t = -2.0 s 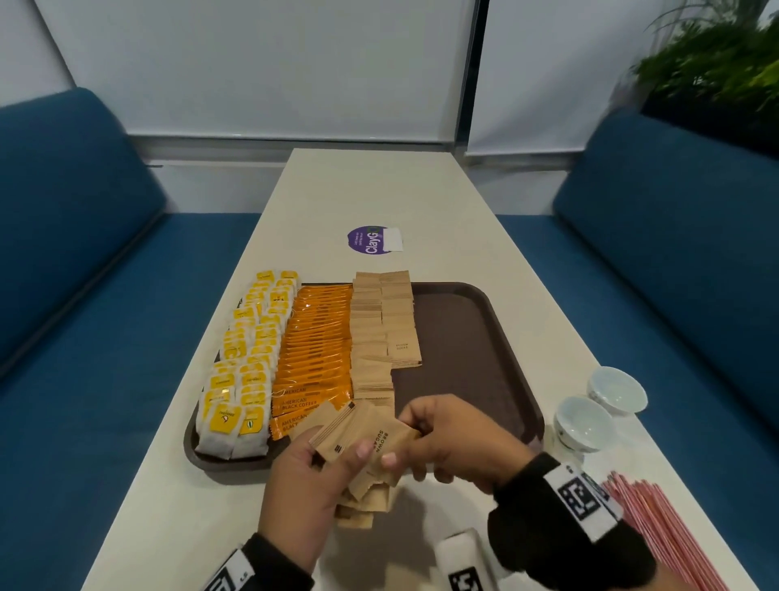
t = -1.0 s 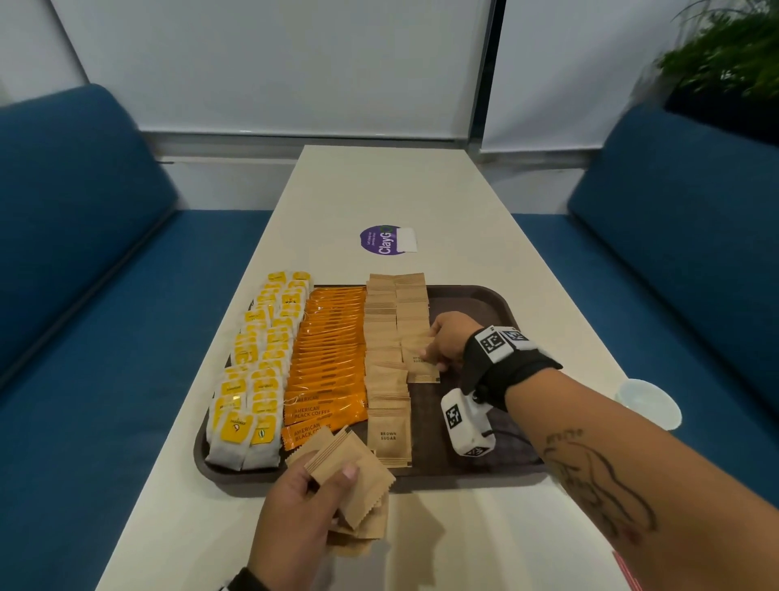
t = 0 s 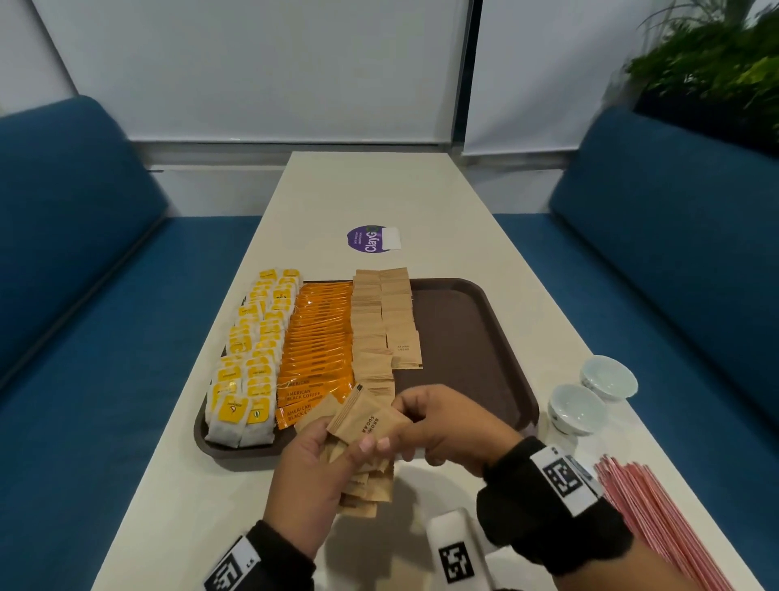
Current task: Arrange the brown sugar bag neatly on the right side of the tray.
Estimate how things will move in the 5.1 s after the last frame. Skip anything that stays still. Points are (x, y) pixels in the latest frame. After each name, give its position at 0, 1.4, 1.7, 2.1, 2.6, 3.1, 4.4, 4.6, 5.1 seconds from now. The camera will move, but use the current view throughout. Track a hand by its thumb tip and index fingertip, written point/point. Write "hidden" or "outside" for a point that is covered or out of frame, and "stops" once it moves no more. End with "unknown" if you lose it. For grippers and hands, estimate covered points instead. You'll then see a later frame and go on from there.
stack of brown sugar packets: (358, 463) (347, 458) (355, 456) (367, 473) (360, 480) (342, 469) (365, 478) (351, 474) (340, 465)
brown sugar packet: (368, 422) (405, 352) (405, 353) (406, 354) (406, 354) hidden hidden hidden hidden
brown sugar packet: hidden (345, 445) (350, 434) (368, 423) (373, 426) (416, 358) (406, 357) hidden hidden
brown sugar packet: hidden hidden hidden hidden hidden hidden (383, 410) (426, 346) (411, 370)
brown sugar packet: hidden hidden hidden hidden hidden hidden hidden (348, 455) (336, 443)
left hand: (373, 439)/(370, 423) (352, 444)/(341, 418) (365, 434)/(345, 395) (369, 449)/(349, 405) (377, 457)/(365, 442) (346, 444)/(347, 433) (373, 466)/(333, 389) (358, 460)/(347, 412) (344, 450)/(333, 408)
right hand: (377, 441)/(390, 430) (400, 338)/(415, 328) (366, 409)/(376, 389) (386, 410)/(406, 407) (384, 417)/(392, 413) (420, 362)/(426, 364) (401, 385)/(405, 387) (435, 324)/(436, 329) (416, 352)/(420, 356)

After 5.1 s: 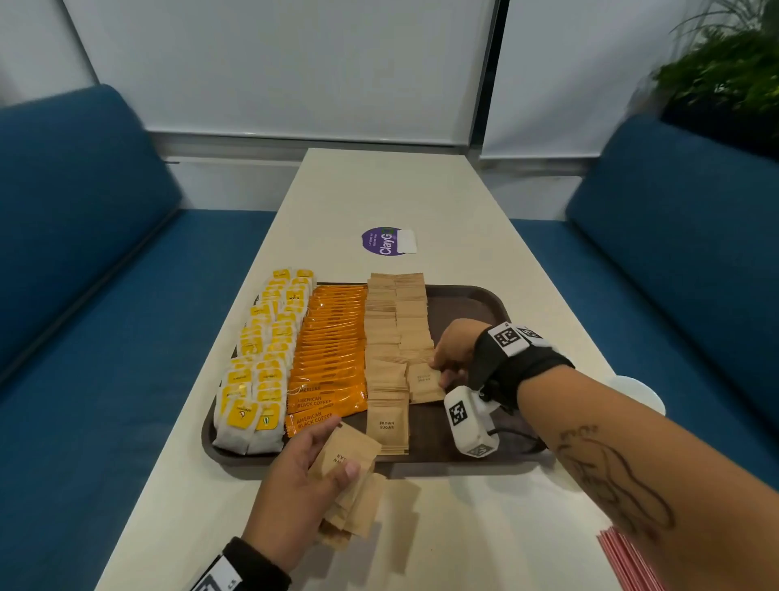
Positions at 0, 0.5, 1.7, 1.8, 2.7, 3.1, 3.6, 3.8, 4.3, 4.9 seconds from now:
stack of brown sugar packets: (351, 480) (366, 475) (361, 481) (359, 481) (375, 478) (381, 491) (371, 491) (367, 482) (365, 477) (381, 478)
brown sugar packet: (348, 458) (365, 453) (438, 393) (432, 393) (425, 388) (425, 388) (425, 388) (425, 388) hidden hidden
brown sugar packet: hidden hidden hidden hidden (376, 455) (377, 444) (412, 433) (447, 406) (422, 401) (425, 399)
brown sugar packet: hidden hidden hidden hidden hidden hidden hidden (375, 475) (374, 470) (388, 458)
left hand: (355, 464)/(345, 419) (375, 465)/(361, 422) (373, 470)/(359, 422) (371, 469)/(358, 421) (368, 431)/(371, 413) (390, 466)/(373, 426) (368, 464)/(379, 456) (365, 469)/(377, 443) (369, 480)/(372, 442) (394, 478)/(378, 417)
right hand: (431, 363)/(435, 366) (378, 379)/(392, 384) (454, 396)/(449, 390) (446, 397)/(439, 390) (387, 455)/(391, 442) (400, 445)/(414, 444) (420, 427)/(418, 428) (459, 408)/(461, 392) (433, 403)/(435, 397) (403, 460)/(412, 440)

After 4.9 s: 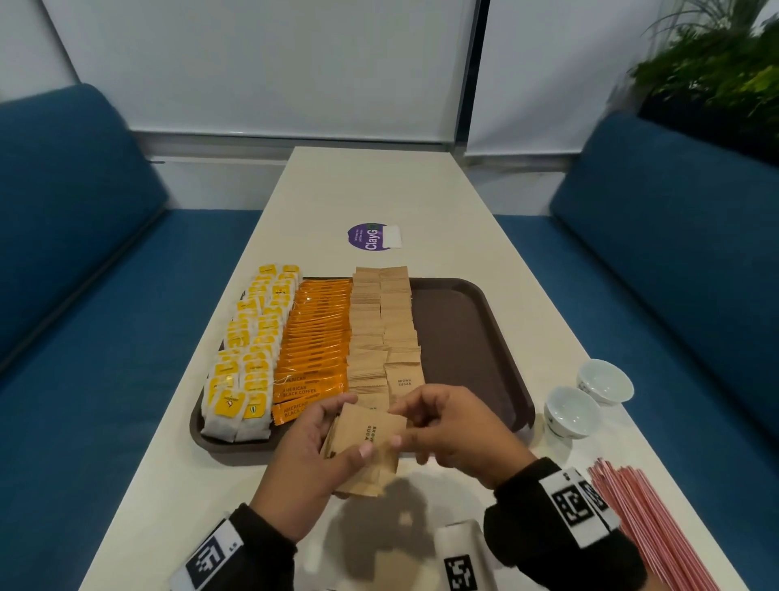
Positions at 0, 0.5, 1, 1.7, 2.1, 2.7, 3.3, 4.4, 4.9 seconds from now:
stack of brown sugar packets: (363, 457) (344, 470) (332, 453) (359, 446) (353, 462) (362, 459) hidden hidden hidden
brown sugar packet: (369, 437) (435, 354) (407, 389) (404, 386) (404, 386) hidden hidden hidden hidden
brown sugar packet: hidden (346, 462) (333, 444) (379, 438) (432, 397) (407, 406) (411, 401) hidden hidden
brown sugar packet: hidden hidden hidden hidden (353, 460) (362, 455) (381, 435) (403, 411) (411, 415)
left hand: (375, 456)/(360, 401) (359, 456)/(350, 421) (337, 457)/(336, 411) (381, 466)/(357, 400) (345, 452)/(352, 419) (356, 456)/(355, 418) (386, 449)/(374, 431) (339, 470)/(338, 432) (413, 526)/(413, 479)
right hand: (384, 440)/(392, 421) (440, 351)/(438, 351) (409, 381)/(410, 374) (385, 439)/(391, 430) (443, 390)/(437, 381) (420, 386)/(427, 376) (399, 436)/(411, 439) (409, 413)/(410, 376) (484, 454)/(496, 406)

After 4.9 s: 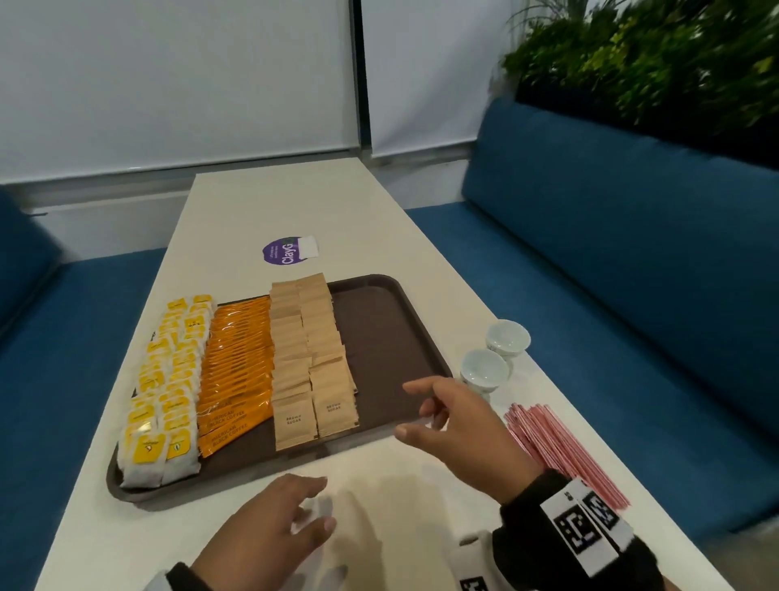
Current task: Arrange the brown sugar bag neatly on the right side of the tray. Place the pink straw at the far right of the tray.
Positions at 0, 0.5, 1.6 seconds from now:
bunch of pink straws: (562, 451) (545, 478) (513, 457)
left hand: (348, 510)/(346, 467) (482, 525)/(470, 469) (332, 472)/(340, 466)
right hand: (398, 425)/(405, 380) (515, 499)/(556, 438) (519, 474)/(518, 459)

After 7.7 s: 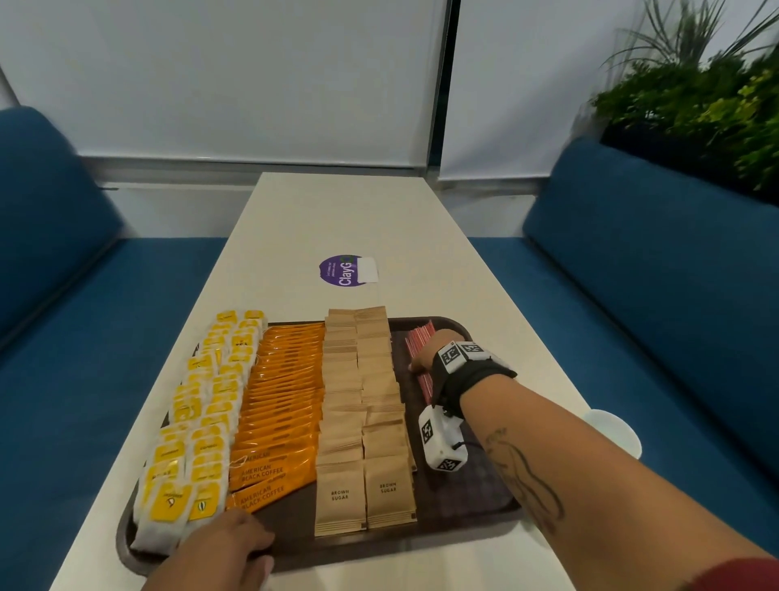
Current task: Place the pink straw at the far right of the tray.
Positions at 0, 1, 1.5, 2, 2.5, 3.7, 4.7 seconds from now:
bunch of pink straws: (424, 356) (426, 363) (428, 363) (452, 361) stops
dark brown tray: (338, 433) (338, 433) (338, 433) (338, 433) (338, 433) (351, 389) (357, 391)
left hand: (298, 536)/(315, 506) (293, 526)/(287, 533) (314, 538)/(322, 492) (433, 567)/(441, 549) (529, 543)/(526, 503) (267, 467)/(269, 459) (609, 528)/(576, 442)
right hand: (398, 371)/(432, 357) (420, 391)/(422, 345) (418, 384)/(421, 371) (548, 362)/(535, 362) (527, 523)/(510, 492) (476, 446)/(475, 443) (621, 480)/(578, 399)

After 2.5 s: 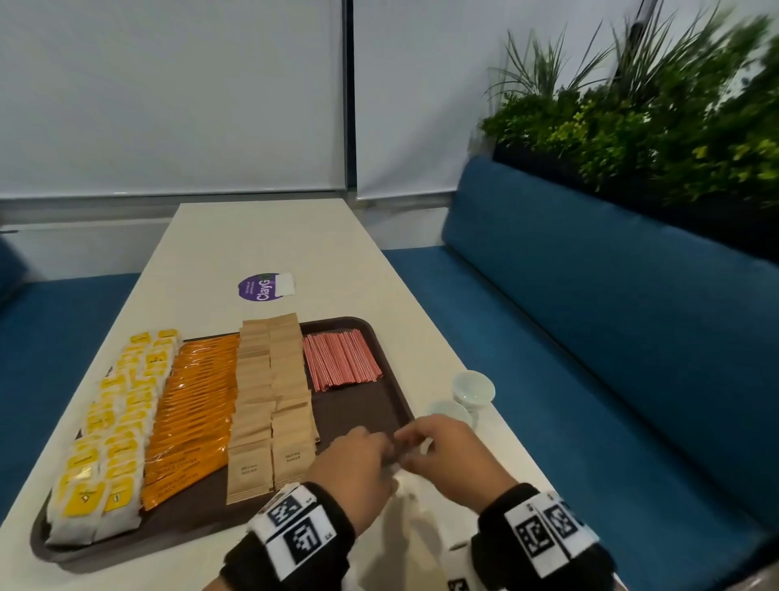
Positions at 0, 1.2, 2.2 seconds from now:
dark brown tray: (241, 426) (257, 381) (259, 379)
left hand: (396, 469)/(398, 443) (181, 459)/(185, 455) (464, 452)/(446, 395)
right hand: (396, 456)/(386, 437) (371, 414)/(374, 413) (480, 419)/(451, 364)

